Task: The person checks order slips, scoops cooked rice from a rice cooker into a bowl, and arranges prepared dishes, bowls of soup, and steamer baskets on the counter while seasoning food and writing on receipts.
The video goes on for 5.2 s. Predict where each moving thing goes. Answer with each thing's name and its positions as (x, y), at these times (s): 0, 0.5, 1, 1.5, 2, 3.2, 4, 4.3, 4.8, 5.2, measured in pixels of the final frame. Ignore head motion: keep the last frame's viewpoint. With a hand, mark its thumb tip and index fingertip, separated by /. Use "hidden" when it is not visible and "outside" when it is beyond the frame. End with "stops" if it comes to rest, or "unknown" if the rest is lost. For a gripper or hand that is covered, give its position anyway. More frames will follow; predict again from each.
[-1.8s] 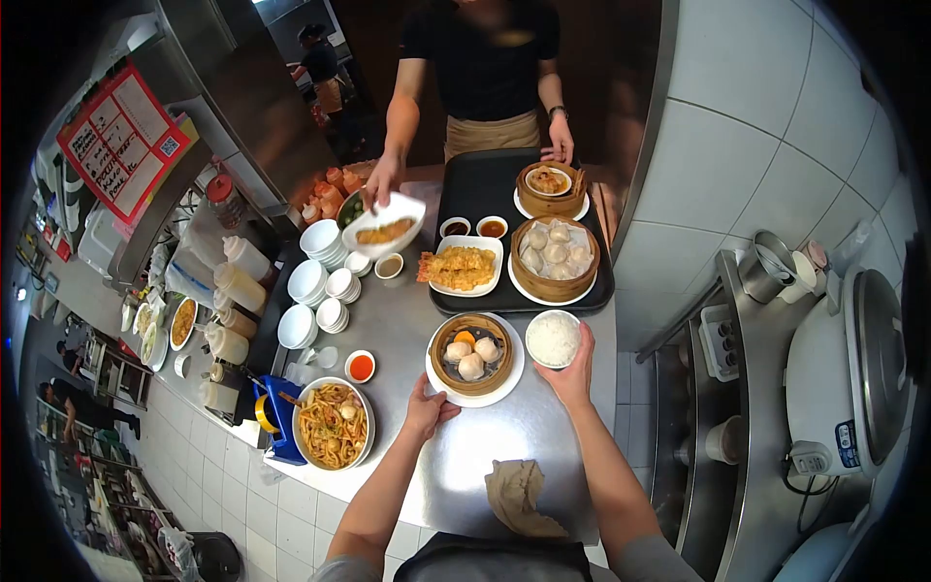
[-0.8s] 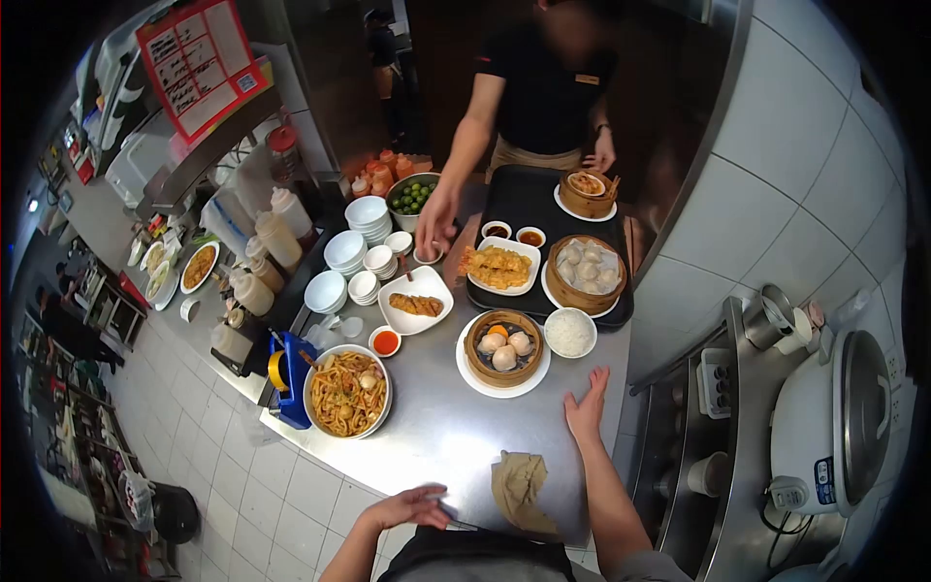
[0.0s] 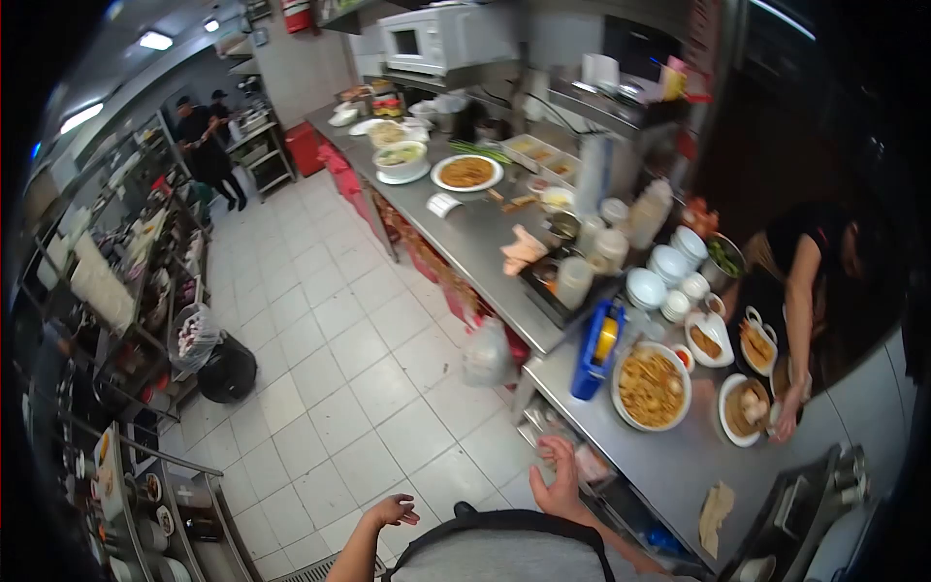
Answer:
white bowl of vegetable soup on a plate: (400, 159) (400, 159) (400, 159) (400, 159) (400, 159) (385, 171) (394, 326) (467, 413) (631, 482) (690, 479)
printed order slip: (442, 204) (442, 204) (442, 204) (445, 208) (476, 201) (488, 212) stops
left hand: (416, 508)/(416, 502) (389, 419)/(394, 415) unknown
right hand: (540, 468)/(550, 441) (468, 353)/(471, 328) unknown

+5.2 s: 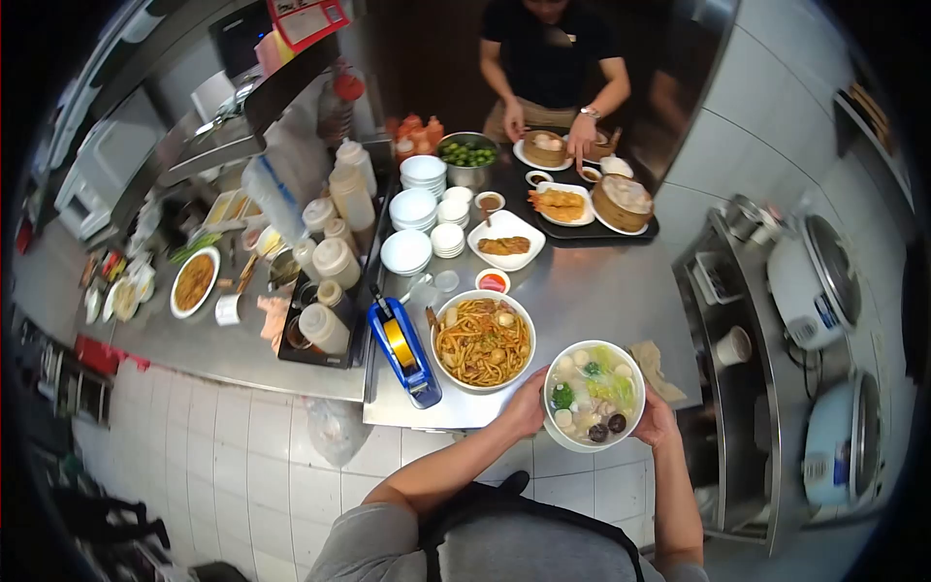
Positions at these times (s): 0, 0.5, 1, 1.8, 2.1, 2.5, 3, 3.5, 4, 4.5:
white bowl of vegetable soup on a plate: (594, 393) (597, 370) stops
bowl of stir-fried noodles: (482, 342) (482, 342) (487, 341) (494, 361) stops
crumpled brown cloth: (655, 371) (655, 371) (669, 332) (633, 313) (619, 306) (599, 297) stops
left hand: (551, 372)/(567, 366) (536, 365)/(548, 361) (482, 380)/(457, 366) (444, 472)/(442, 463) (350, 485)/(359, 496) (189, 315)/(195, 308) (250, 211)/(253, 205) (266, 205)/(269, 205) (253, 201)/(252, 201) (207, 248)/(215, 244)
right hand: (644, 383)/(629, 375) (641, 355)/(629, 354) (665, 342)/(666, 331) (544, 277)/(536, 263) (433, 318)/(415, 313) (239, 307)/(246, 308) (279, 214)/(282, 212) (287, 207)/(289, 208) (270, 195)/(273, 196) (243, 278)/(244, 276)

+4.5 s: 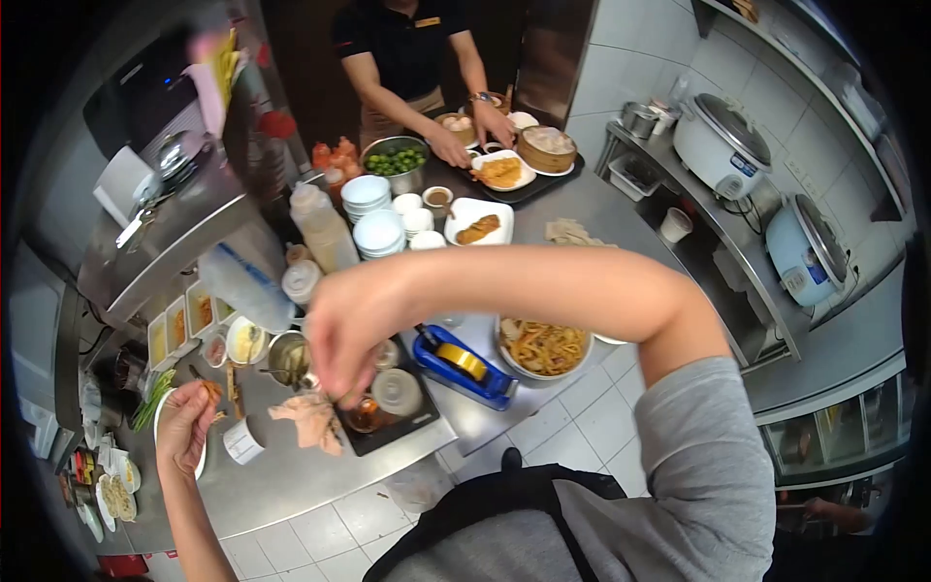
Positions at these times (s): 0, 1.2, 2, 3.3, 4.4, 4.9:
white plate with omelette: (169, 431) (169, 431) (169, 431) (169, 431) (203, 478) (216, 514)
left hand: (203, 389)/(206, 379) (625, 277)/(626, 274) (604, 370)/(606, 338) (329, 558)/(323, 549) (203, 521)/(195, 516) (191, 553)/(189, 533)
right hand: (342, 390)/(332, 387) (644, 281)/(637, 271) (648, 346)/(639, 333) (363, 544)/(364, 536) (219, 456)/(222, 448) (251, 505)/(250, 491)

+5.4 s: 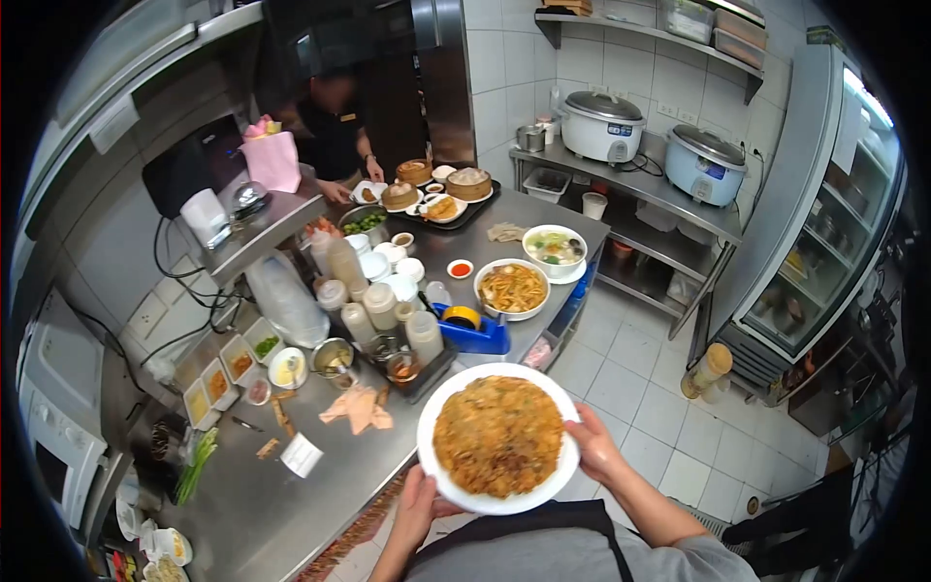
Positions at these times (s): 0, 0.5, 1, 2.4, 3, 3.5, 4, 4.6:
white bowl of vegetable soup on a plate: (554, 249) (554, 249) (554, 249) (553, 259) (560, 252) (564, 247) (564, 242) (562, 223)
bowl of stir-fried noodles: (512, 288) (512, 288) (512, 288) (510, 284) (507, 256) (504, 234) stops
white plate with omelette: (499, 438) (651, 301) (619, 215) (524, 206) stops
crumpled brown cloth: (505, 233) (505, 233) (522, 231) (564, 316) (545, 284) (531, 261) (544, 268) (542, 396)
left hand: (432, 478)/(435, 463) (550, 271)/(542, 258) (513, 230)/(516, 222) (530, 300)/(524, 314) (521, 269)/(502, 276) (512, 246)/(497, 252) (517, 251)/(502, 277) (531, 420)/(510, 425)
right hand: (564, 422)/(560, 408) (692, 315)/(687, 309) (651, 227)/(650, 223) (579, 246)/(574, 247) (584, 235)/(577, 234) (583, 225)/(575, 224) (580, 208)/(578, 212) (528, 395)/(511, 411)

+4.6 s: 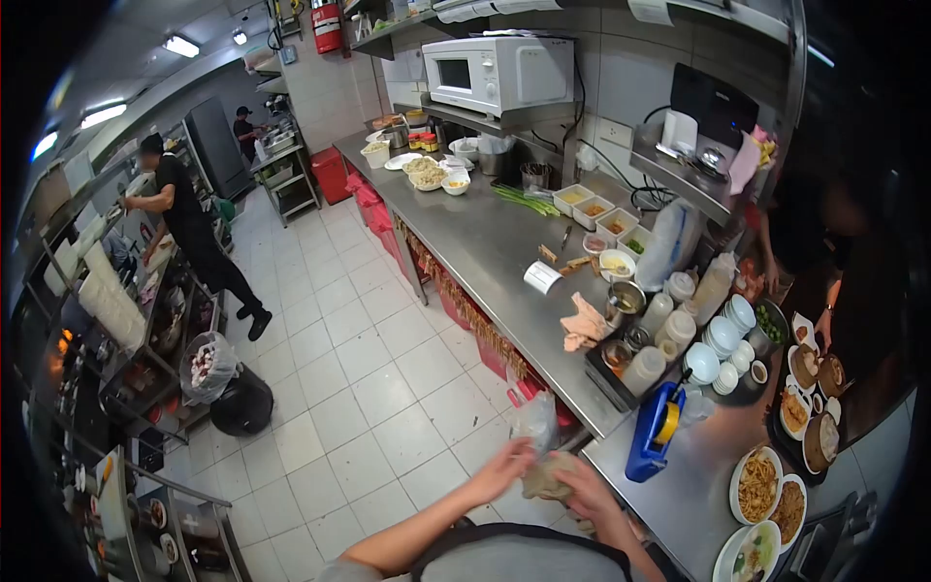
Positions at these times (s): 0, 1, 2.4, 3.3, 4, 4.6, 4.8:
crumpled brown cloth: (548, 476) hidden (572, 319) stops
printed order slip: (541, 276) (541, 276) (541, 276) (498, 180) (456, 160) stops
printed order slip: hidden hidden hidden hidden (576, 1) (575, 8) (588, 44)

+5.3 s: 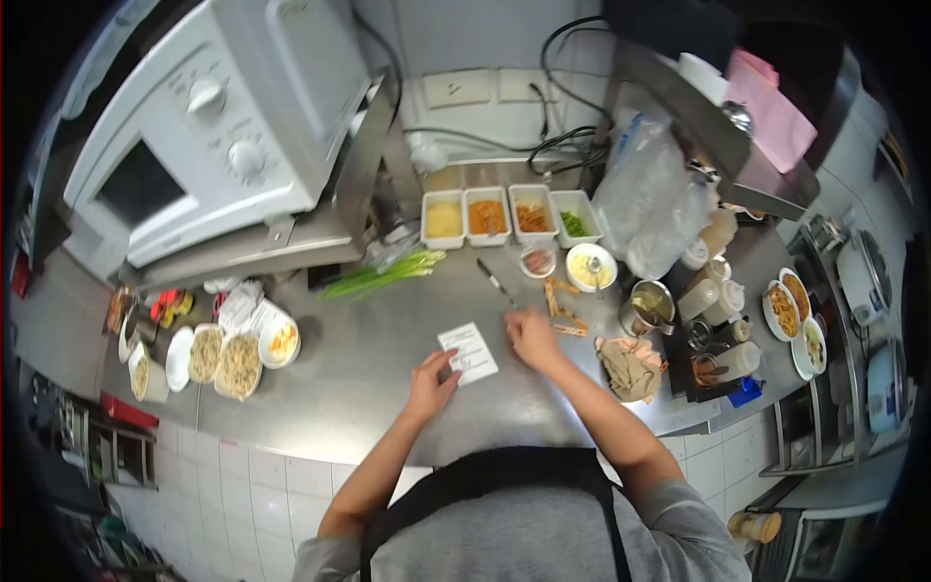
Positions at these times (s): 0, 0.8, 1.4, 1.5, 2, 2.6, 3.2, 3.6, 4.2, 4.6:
printed order slip: (467, 354) (456, 343) (456, 346) (456, 347) (265, 298) (241, 299) (168, 324) hidden hidden hidden
black pen: (495, 281) (501, 371) (507, 371) (507, 372) (546, 344) (497, 299) (506, 296) stops
left hand: (459, 376)/(456, 354) (456, 375)/(445, 347) (455, 374)/(436, 340) (456, 375)/(440, 342) (262, 305)/(248, 298) (244, 302)/(217, 299) unknown
right hand: (511, 328)/(508, 322) (466, 367)/(469, 366) (475, 367)/(477, 365) (478, 367)/(479, 366) (527, 330)/(515, 340) (487, 304)/(505, 291) unknown

